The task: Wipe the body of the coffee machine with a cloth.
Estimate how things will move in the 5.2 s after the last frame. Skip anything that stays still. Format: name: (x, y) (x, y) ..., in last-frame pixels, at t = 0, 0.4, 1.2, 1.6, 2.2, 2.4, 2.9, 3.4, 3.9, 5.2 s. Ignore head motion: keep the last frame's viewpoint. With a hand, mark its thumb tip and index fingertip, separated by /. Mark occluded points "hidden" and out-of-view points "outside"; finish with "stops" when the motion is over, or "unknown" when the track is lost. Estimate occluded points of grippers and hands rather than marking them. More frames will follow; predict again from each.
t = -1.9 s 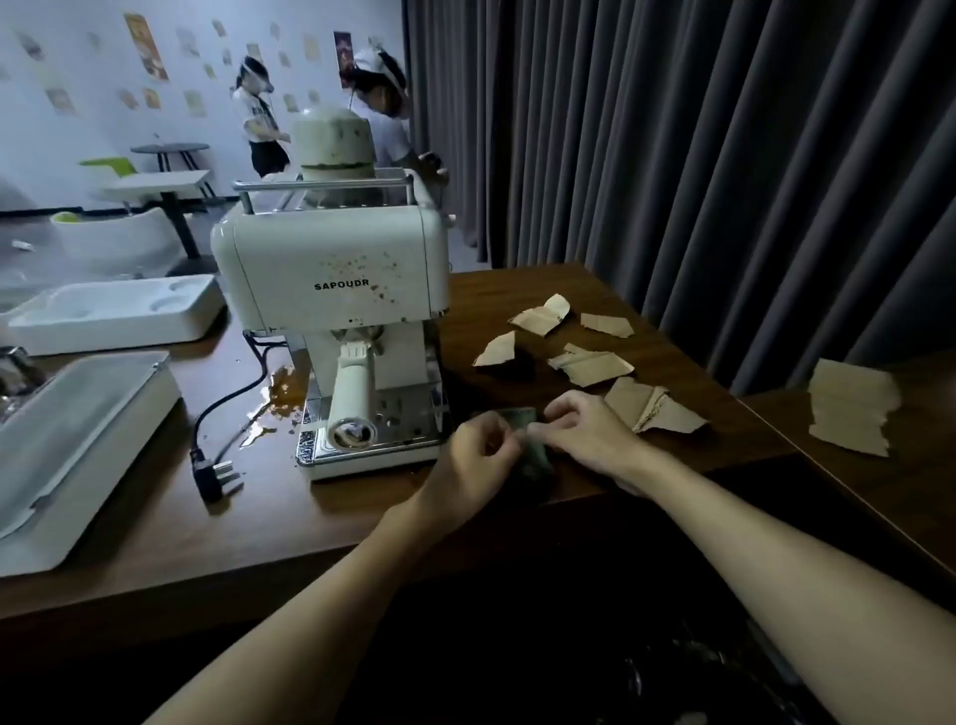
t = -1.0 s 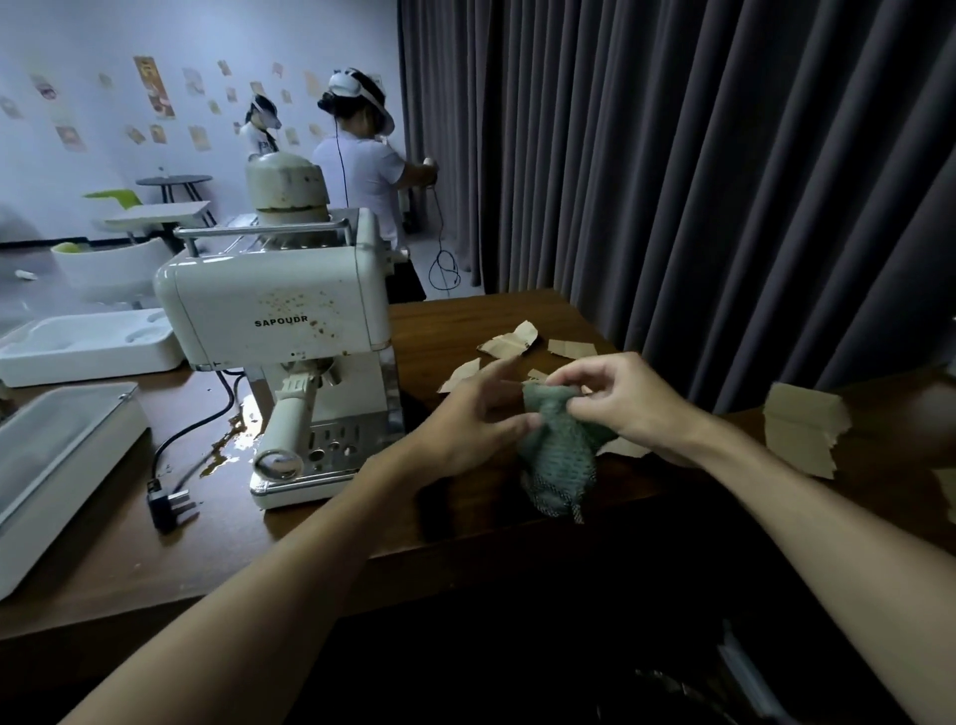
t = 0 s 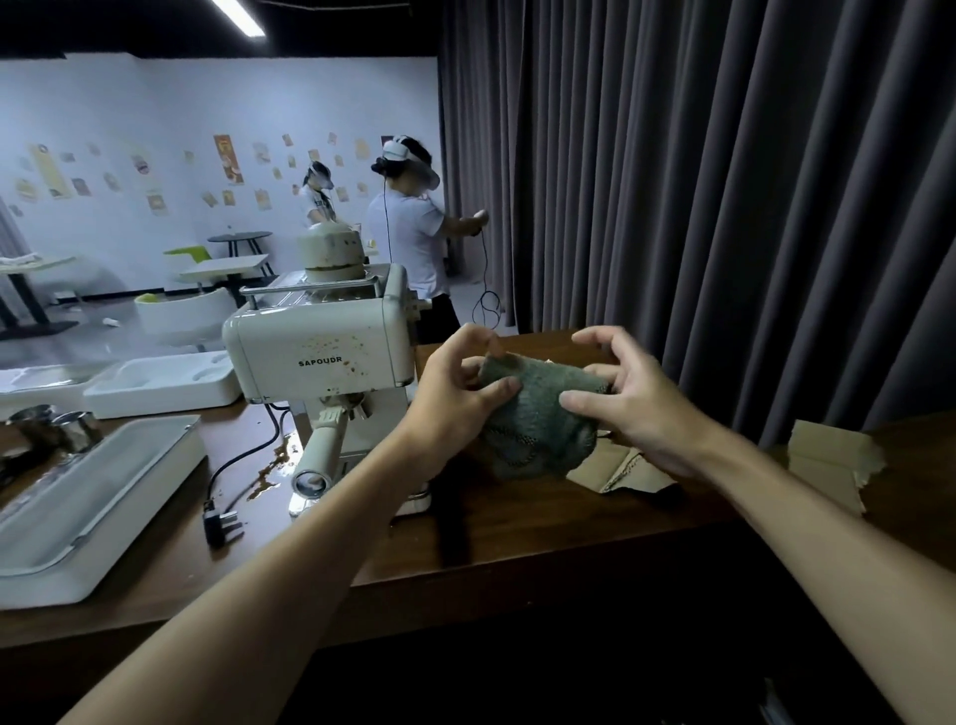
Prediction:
green cleaning cloth: (538, 414) (485, 391) (362, 351) (362, 344) (349, 332) (334, 330) (318, 335) (331, 325) (308, 334) (263, 343)
left hand: (517, 379)/(504, 361) (465, 390)/(464, 342) (330, 314)/(334, 327) (268, 343)/(276, 311) (262, 343)/(280, 281) (245, 358)/(260, 282) stops
right hand: (560, 402)/(567, 346) (485, 400)/(488, 350) (323, 364)/(383, 310) (353, 356)/(355, 314) (353, 341)/(351, 309) (338, 340)/(334, 304) (302, 352)/(328, 313) (332, 334)/(328, 301) (295, 349)/(309, 307) (264, 363)/(258, 327)

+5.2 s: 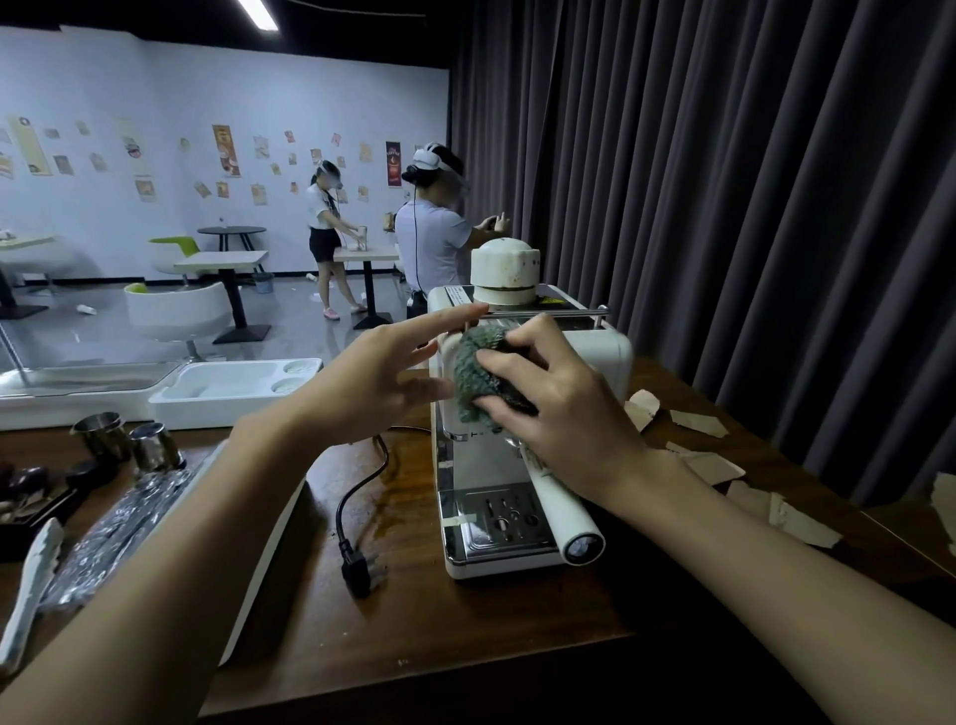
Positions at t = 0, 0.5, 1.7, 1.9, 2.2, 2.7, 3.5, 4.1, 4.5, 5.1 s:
green cleaning cloth: (490, 374) (615, 379) (612, 405) (570, 412) (495, 414) (591, 410) (496, 376) (569, 373) (476, 378) (619, 376)
left hand: (450, 391)/(484, 305) (452, 390)/(486, 307) (452, 389)/(483, 305) (453, 390)/(482, 305) (454, 389)/(485, 305) (454, 387)/(487, 305) (457, 392)/(487, 306) (455, 389)/(486, 305) (439, 374)/(482, 303) (460, 387)/(481, 303)
right hand: (488, 396)/(487, 355) (613, 397)/(613, 370) (613, 414)/(622, 383) (576, 419)/(583, 387) (498, 425)/(497, 394) (599, 417)/(597, 387) (507, 388)/(498, 350) (561, 388)/(569, 343) (471, 398)/(473, 348) (615, 395)/(618, 358)

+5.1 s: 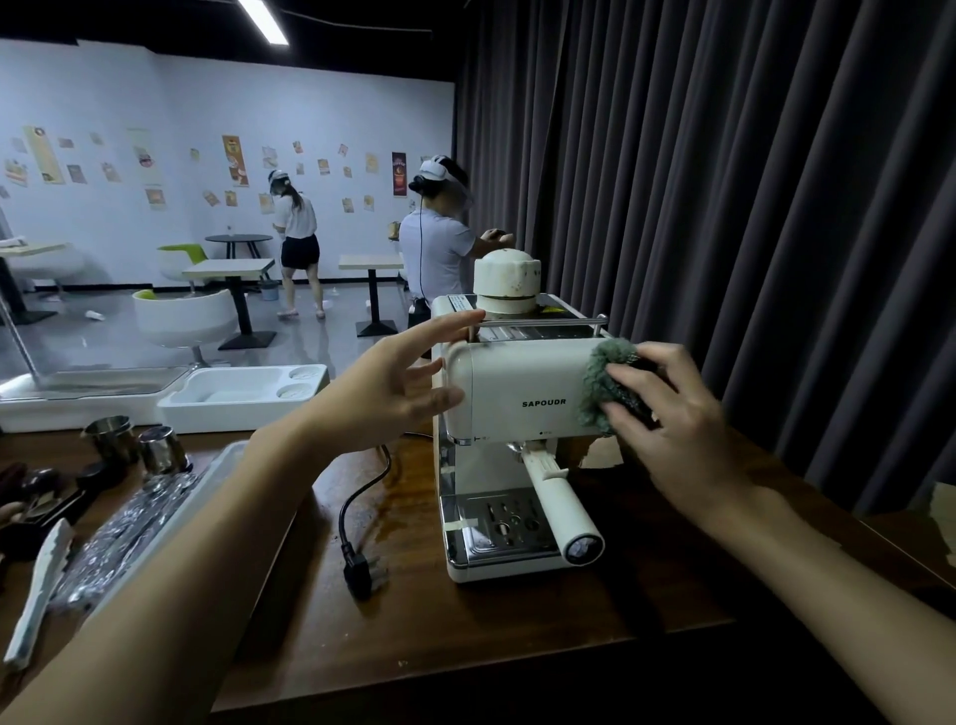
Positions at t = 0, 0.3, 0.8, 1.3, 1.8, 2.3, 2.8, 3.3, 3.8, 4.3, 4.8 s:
green cleaning cloth: (615, 383) (521, 406) (567, 422) (589, 410) (619, 401) (602, 393) (595, 393) (561, 388) (533, 392) (478, 407) (494, 412)
white espresso coffee machine: (523, 425) (523, 425) (523, 425) (531, 426) (533, 424) (510, 423) (518, 423) (539, 429) (542, 433) (530, 430) (530, 429)
left hand: (460, 393)/(482, 312) (463, 391)/(483, 314) (460, 366)/(493, 317) (526, 349)/(523, 297) (564, 337)/(521, 328) (559, 323)/(540, 307) (552, 367)/(521, 328) (480, 345)/(477, 335) (479, 352)/(480, 299) (448, 337)/(463, 320) (473, 356)/(460, 309)
right hand: (612, 402)/(615, 365) (520, 426)/(521, 393) (574, 437)/(567, 414) (601, 430)/(588, 398) (619, 415)/(615, 385) (589, 409)/(585, 379) (597, 404)/(593, 373) (569, 394)/(564, 357) (519, 412)/(544, 359) (484, 433)/(477, 390) (501, 438)/(494, 400)

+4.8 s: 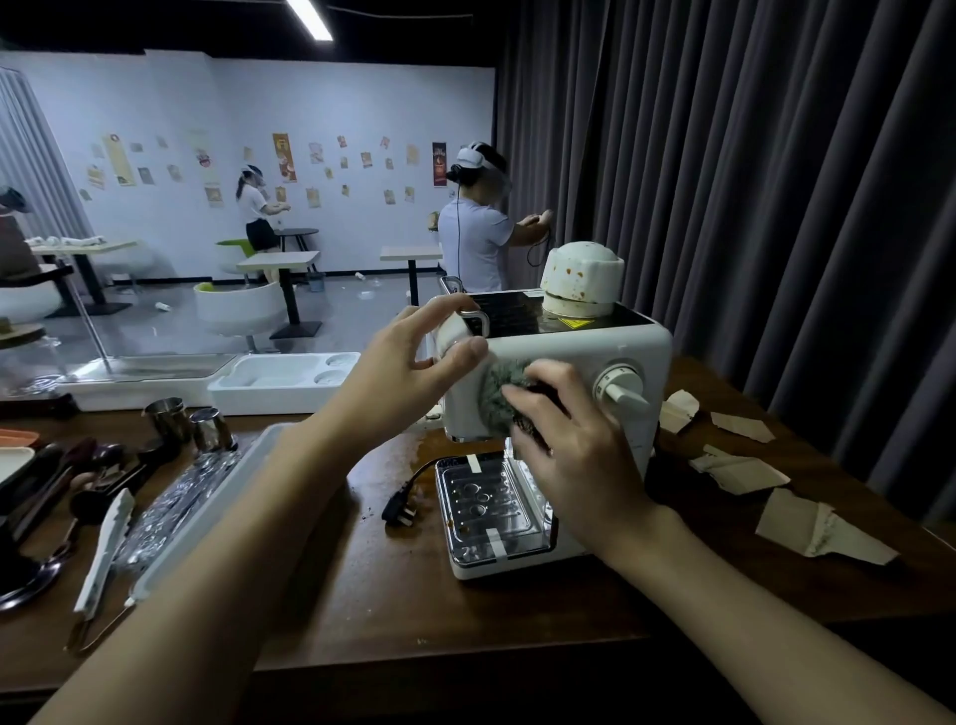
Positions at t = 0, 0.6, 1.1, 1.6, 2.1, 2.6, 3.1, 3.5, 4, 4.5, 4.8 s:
green cleaning cloth: (512, 399) (518, 418) (532, 414) (588, 352) (587, 346) (650, 348) (658, 396) (622, 448) (589, 443) (588, 450) (632, 458)
left hand: (489, 342)/(479, 295) (482, 335)/(476, 305) (499, 350)/(496, 308) (498, 344)/(513, 326) (498, 345)/(513, 327) (502, 350)/(514, 330) (500, 350)/(514, 332) (500, 357)/(516, 328) (487, 360)/(511, 327) (500, 380)/(511, 330) (498, 384)/(507, 329)
right hand: (519, 426)/(512, 387) (534, 442)/(523, 411) (552, 436)/(542, 412) (597, 354)/(587, 321) (569, 352)/(587, 317) (656, 363)/(651, 328) (631, 413)/(656, 379) (608, 463)/(623, 430) (592, 468)/(590, 433) (578, 463)/(587, 435) (629, 472)/(637, 444)

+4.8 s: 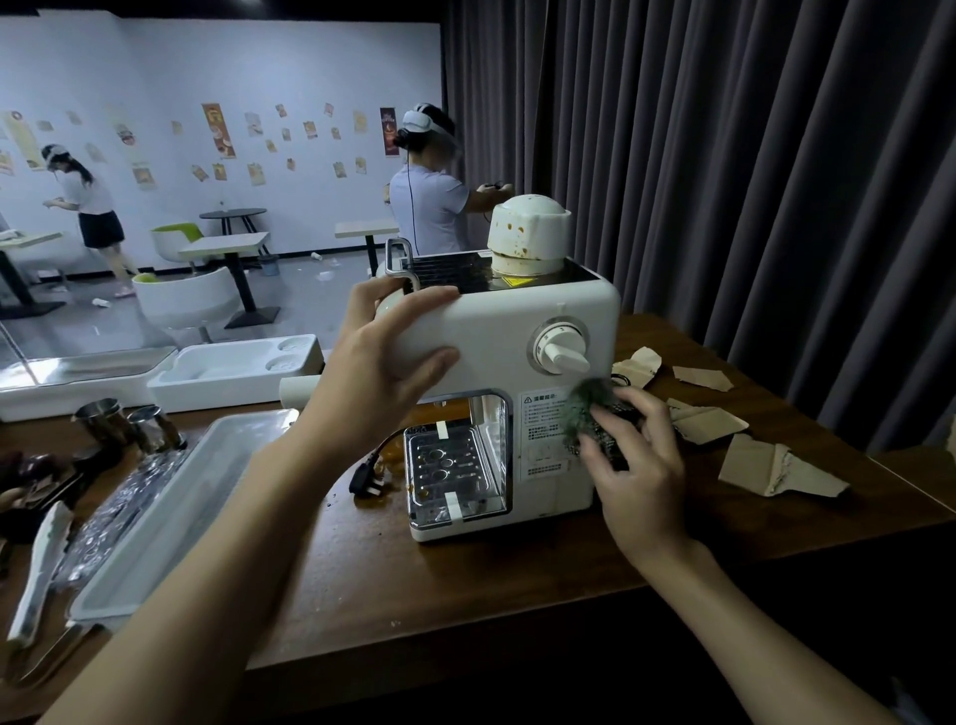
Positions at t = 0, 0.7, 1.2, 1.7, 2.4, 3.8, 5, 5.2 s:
green cleaning cloth: (596, 419) (579, 438) (540, 462) (542, 481) (564, 502) (443, 534) (522, 523) (570, 514)
white espresso coffee machine: (506, 378) (505, 378) (503, 379) (502, 380) (498, 380) (485, 382) (497, 378) (498, 378)
left hand: (452, 354)/(455, 294) (447, 366)/(435, 299) stops
right hand: (593, 432)/(600, 403) (572, 453)/(582, 427) (526, 474)/(542, 453) (525, 486)/(542, 471) (550, 497)/(575, 482) (432, 543)/(461, 512) (518, 528)/(529, 515) (569, 513)/(582, 501)

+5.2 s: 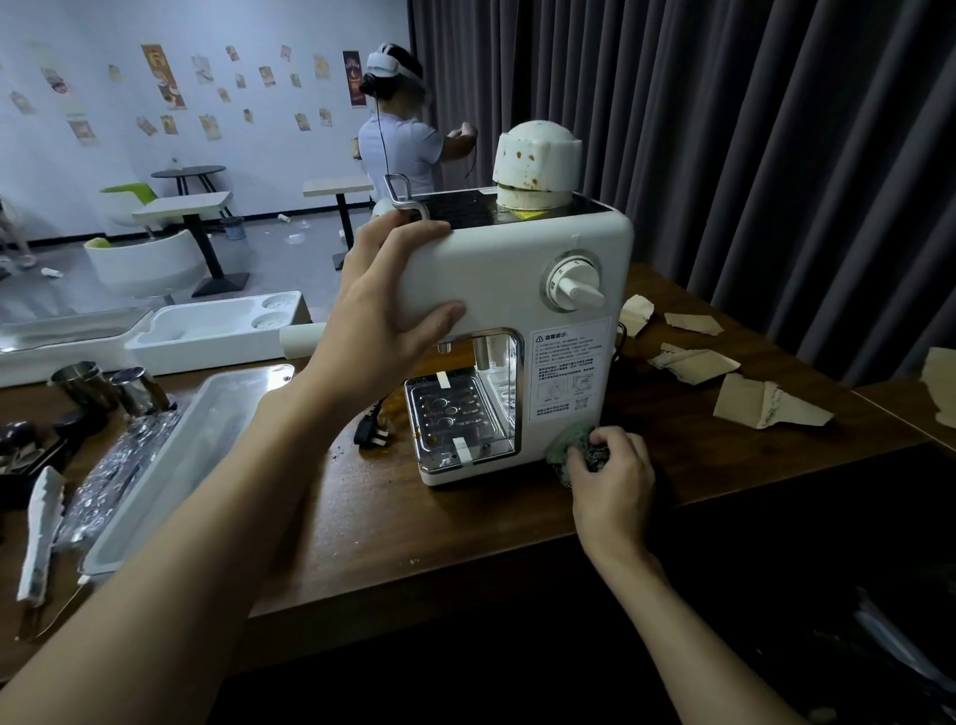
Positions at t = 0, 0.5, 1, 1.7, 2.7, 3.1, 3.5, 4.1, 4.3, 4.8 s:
green cleaning cloth: (577, 453) (550, 447) (597, 424) (590, 404) (555, 371) (571, 352) (608, 337) (625, 270) (618, 253) (544, 252)
right hand: (576, 452)/(587, 440) (521, 438)/(555, 426) (582, 424)/(609, 408) (579, 405)/(599, 386) (548, 378)/(559, 351) (539, 355)/(577, 332) (588, 346)/(612, 318) (624, 285)/(629, 244) (617, 266)/(616, 224) (558, 288)/(539, 242)

